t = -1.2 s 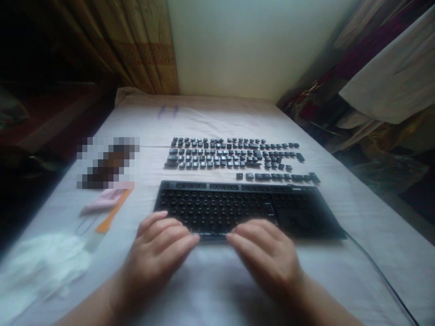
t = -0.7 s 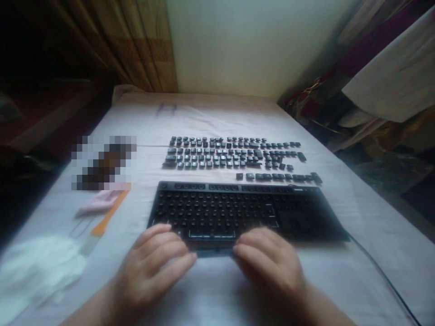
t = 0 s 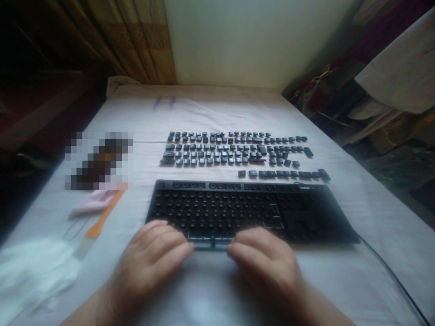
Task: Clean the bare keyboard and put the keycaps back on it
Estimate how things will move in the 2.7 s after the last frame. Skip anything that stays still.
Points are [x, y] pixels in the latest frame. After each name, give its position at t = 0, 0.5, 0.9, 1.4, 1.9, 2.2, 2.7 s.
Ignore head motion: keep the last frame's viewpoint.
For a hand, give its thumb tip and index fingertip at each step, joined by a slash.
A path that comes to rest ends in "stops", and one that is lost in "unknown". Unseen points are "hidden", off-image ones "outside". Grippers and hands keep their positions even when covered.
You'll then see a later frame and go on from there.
long black spacebar keycap: [211, 245] [211, 239] stops
left hand: [174, 252]/[189, 250] [181, 245]/[192, 240] [187, 241]/[194, 235] [188, 240]/[194, 228] stops
right hand: [242, 248]/[231, 254] [240, 243]/[230, 242] [238, 239]/[227, 235] [233, 238]/[226, 231] [233, 237]/[224, 233] [231, 236]/[223, 233] [242, 241]/[231, 238]

